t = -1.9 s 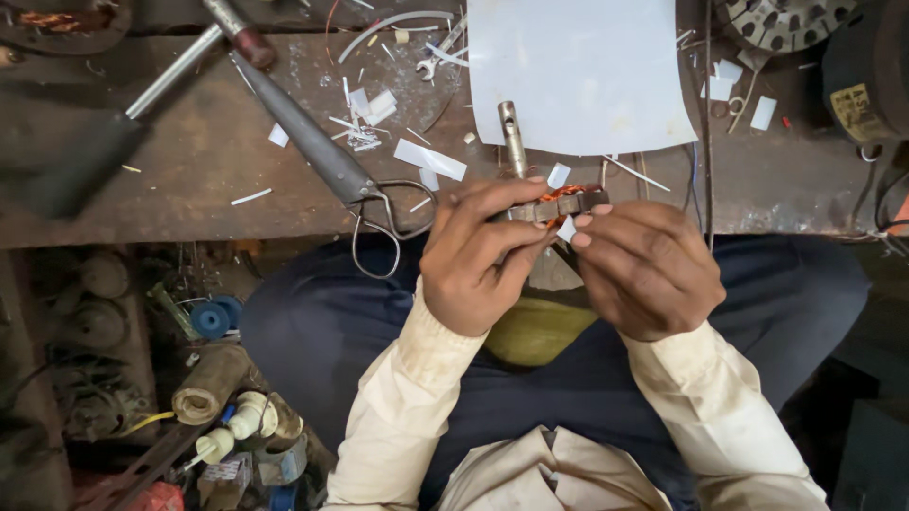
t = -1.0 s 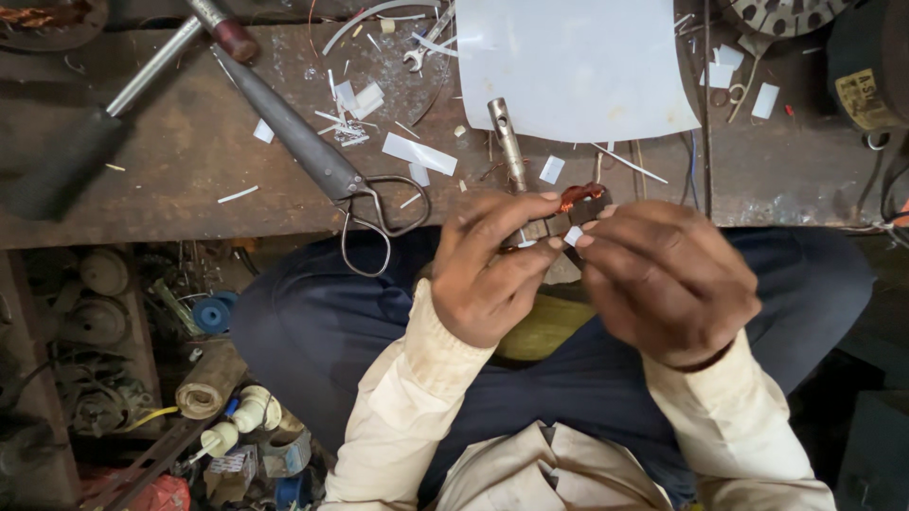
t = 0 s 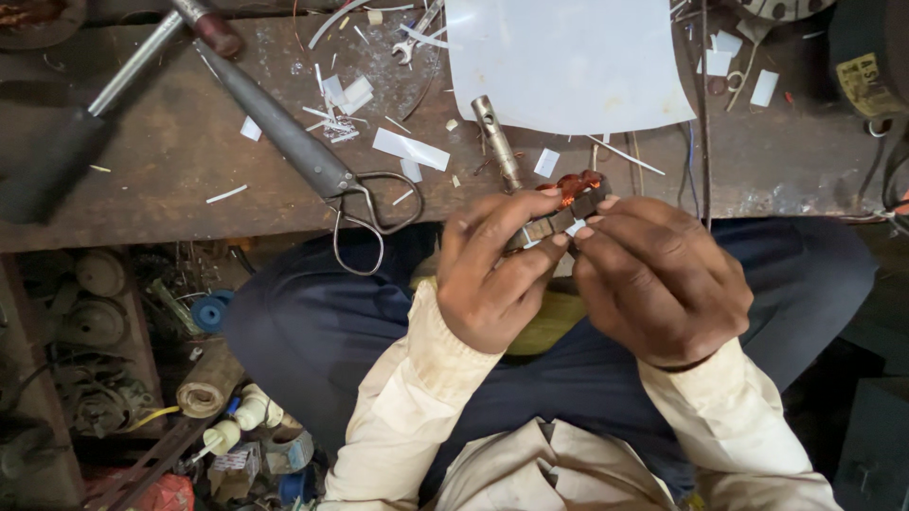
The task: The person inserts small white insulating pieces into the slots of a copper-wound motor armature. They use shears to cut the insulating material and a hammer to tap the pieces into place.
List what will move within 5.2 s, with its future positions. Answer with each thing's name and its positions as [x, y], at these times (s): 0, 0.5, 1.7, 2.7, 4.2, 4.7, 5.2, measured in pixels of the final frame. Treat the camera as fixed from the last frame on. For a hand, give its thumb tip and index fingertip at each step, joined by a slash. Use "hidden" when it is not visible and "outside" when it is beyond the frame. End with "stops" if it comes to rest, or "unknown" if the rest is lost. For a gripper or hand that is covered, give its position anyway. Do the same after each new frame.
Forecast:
copper-wound motor armature: [554, 216] [559, 214] [529, 212] [524, 251] [522, 261] [508, 238] [499, 219]
small white insulating piece: [575, 227] [581, 226] [548, 222] [546, 260] [548, 269] [532, 237] hidden
left hand: [557, 245]/[552, 244] [562, 242]/[555, 243] [535, 232]/[473, 238] [542, 289]/[530, 244] [542, 306]/[533, 254] [524, 267]/[518, 214] [514, 255]/[515, 187]
right hand: [595, 233]/[586, 227] [597, 230]/[592, 229] [558, 230]/[579, 204] [554, 271]/[582, 246] [547, 280]/[586, 249] [543, 261]/[567, 210] [531, 235]/[553, 228]

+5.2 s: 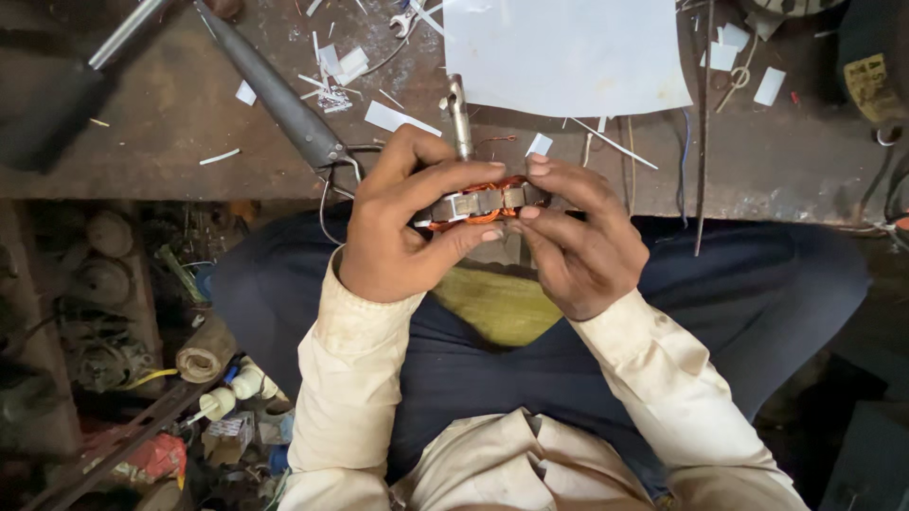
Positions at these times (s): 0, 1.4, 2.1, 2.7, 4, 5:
copper-wound motor armature: [479, 203] [480, 165] [489, 150] [473, 156] stops
large metal shears: [305, 131] [305, 131] [305, 131] [237, 58] [456, 272] [410, 192]
white insulating strip: [398, 119] [398, 119] [398, 119] [398, 119] [361, 107] [349, 115]
left hand: [489, 238]/[491, 169] [477, 170]/[462, 157] [497, 157]/[450, 123] [268, 108]/[233, 95] [351, 108]/[324, 101] [316, 145]/[308, 119]
right hand: [509, 221]/[530, 215] [513, 172]/[516, 159] [520, 137]/[519, 129] [329, 180]/[314, 125] [472, 322]/[463, 272] [403, 290]/[402, 228]

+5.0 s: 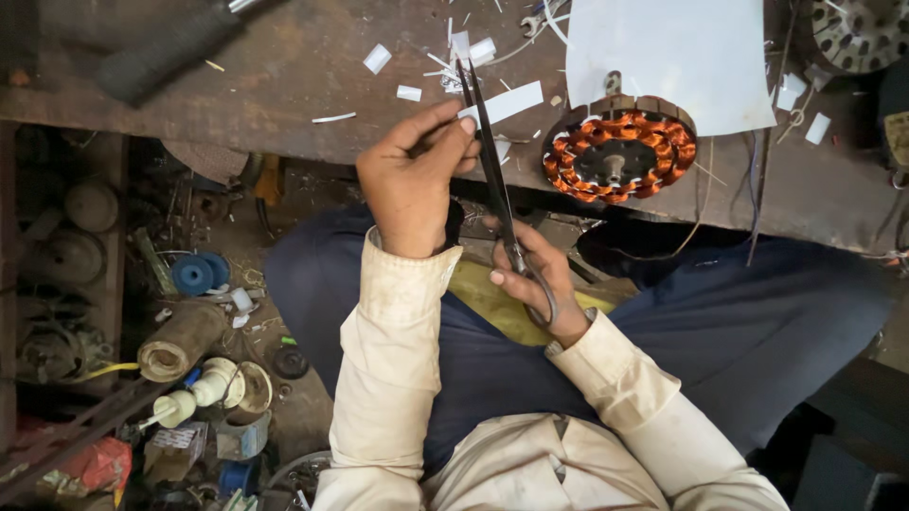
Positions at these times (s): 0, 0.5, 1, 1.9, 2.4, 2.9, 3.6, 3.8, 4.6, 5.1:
large metal shears: [497, 192] [493, 190] [492, 189] [443, 98] stops
small white insulating piece: hidden hidden [461, 114] [560, 226] [674, 233] [684, 229] [713, 243] [681, 235] [656, 232] [674, 215]
left hand: [463, 126]/[456, 103] [459, 126]/[454, 106] [456, 118]/[451, 99] [543, 226]/[540, 207] [667, 238]/[666, 218] [682, 219]/[677, 212] [664, 236]/[663, 203] [683, 247]/[684, 198] [644, 231]/[646, 221] [643, 215]/[637, 191]
right hand: [493, 278]/[490, 222] [492, 276]/[488, 224] [485, 263]/[485, 219] [572, 235]/[587, 211] [683, 233]/[702, 229] [685, 239]/[701, 225] [708, 245]/[730, 237] [687, 240]/[693, 220] [665, 236]/[679, 222] [680, 218]/[694, 207]

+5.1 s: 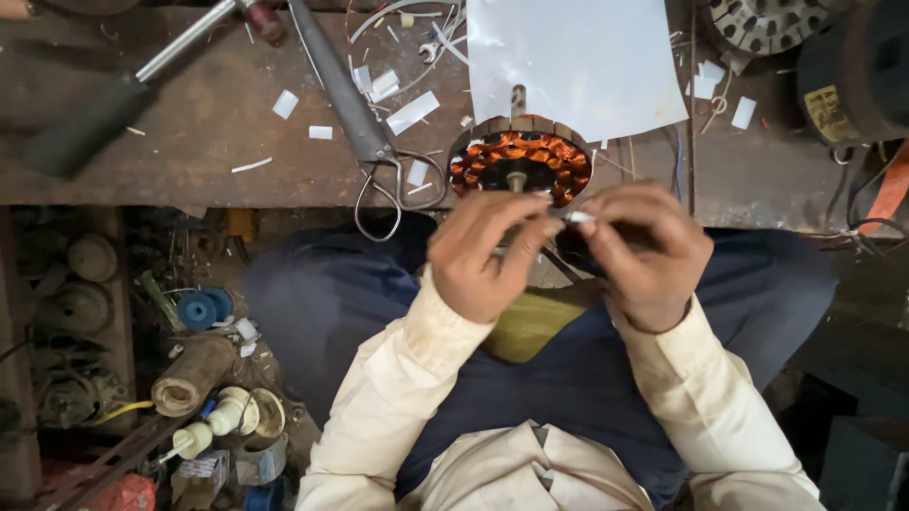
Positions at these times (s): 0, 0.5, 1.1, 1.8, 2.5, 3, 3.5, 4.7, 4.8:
copper-wound motor armature: [520, 160] [544, 168] [562, 199] [573, 203] [570, 204] [553, 194] [544, 202] [532, 242] [533, 242]
small white insulating piece: [579, 217] [556, 154] [571, 211] [585, 211] [586, 208] [576, 194] [566, 203] [561, 242] [562, 241]
left hand: [545, 221]/[530, 200] [538, 164]/[529, 145] [530, 211]/[550, 194] [568, 226]/[567, 216] [570, 223]/[572, 212] [565, 213]/[528, 177] [554, 214]/[500, 198] [555, 276]/[549, 231] [556, 277]/[550, 231]
right hand: [586, 220]/[598, 208] [576, 174]/[573, 163] [570, 216]/[583, 211] [595, 225]/[596, 214] [591, 212]/[590, 206] [581, 209]/[604, 180] [573, 211]/[589, 198] [557, 259]/[591, 242] [563, 259]/[596, 244]

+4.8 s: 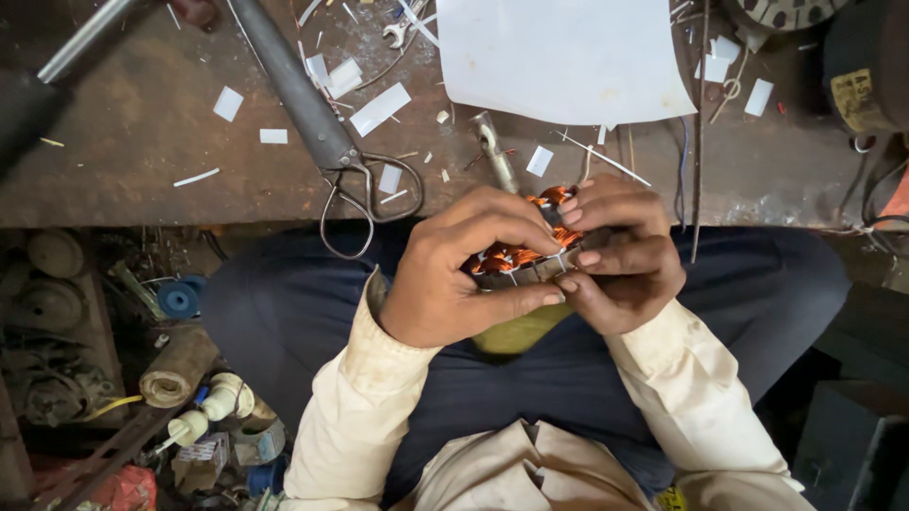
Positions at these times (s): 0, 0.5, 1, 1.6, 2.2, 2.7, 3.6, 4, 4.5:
copper-wound motor armature: [525, 248] [510, 230] [500, 212] [503, 220] [525, 166] [508, 150] [533, 155] stops
large metal shears: [318, 128] [318, 128] [318, 128] [318, 128] [318, 128] [318, 128] [320, 153] [303, 143] [384, 231]
white insulating strip: [379, 109] [379, 109] [379, 109] [379, 109] [379, 109] [379, 109] [369, 83] [254, 40] [248, 81]
small white insulating piece: [560, 255] [540, 227] hidden hidden hidden hidden hidden hidden hidden
left hand: [552, 298]/[546, 248] [537, 263]/[536, 210] [513, 253]/[521, 179] [518, 251]/[533, 179] [520, 169]/[518, 162] [507, 143]/[456, 85] [370, 102]/[340, 90] [267, 70]/[246, 67] [238, 109]/[210, 79]
right hand: [560, 273]/[600, 258] [538, 248]/[573, 228] [529, 224]/[551, 224] [537, 223]/[549, 233] [558, 169]/[569, 163] [538, 144]/[550, 125] [364, 216]/[358, 197] [349, 205]/[335, 148] [416, 292]/[418, 234]

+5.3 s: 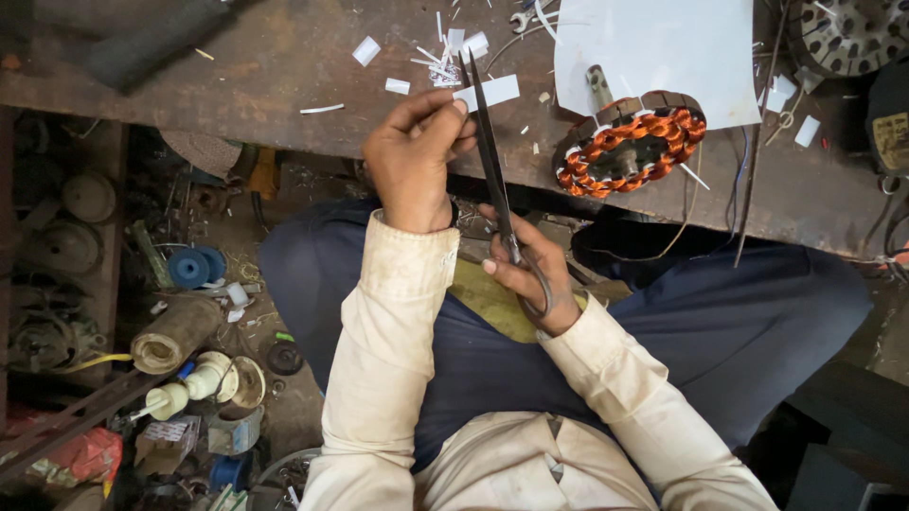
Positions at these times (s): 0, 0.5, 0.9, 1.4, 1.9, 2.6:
large metal shears: [496, 185] [497, 187] [492, 173] [460, 79] [535, 82] [535, 82]
white insulating strip: [489, 94] [490, 95] [521, 68] stops
small white insulating piece: hidden hidden [449, 98] [408, 73] [635, 225] [679, 249]
left hand: [455, 106]/[452, 97] [459, 109]/[455, 101] [441, 104]/[430, 83] [413, 87]/[401, 75] [618, 234]/[622, 217] [666, 253]/[676, 235]
right hand: [488, 269]/[487, 210] [491, 268]/[488, 215] [475, 256]/[491, 200] [479, 164]/[486, 114] [651, 237]/[672, 219] [656, 261]/[691, 253]

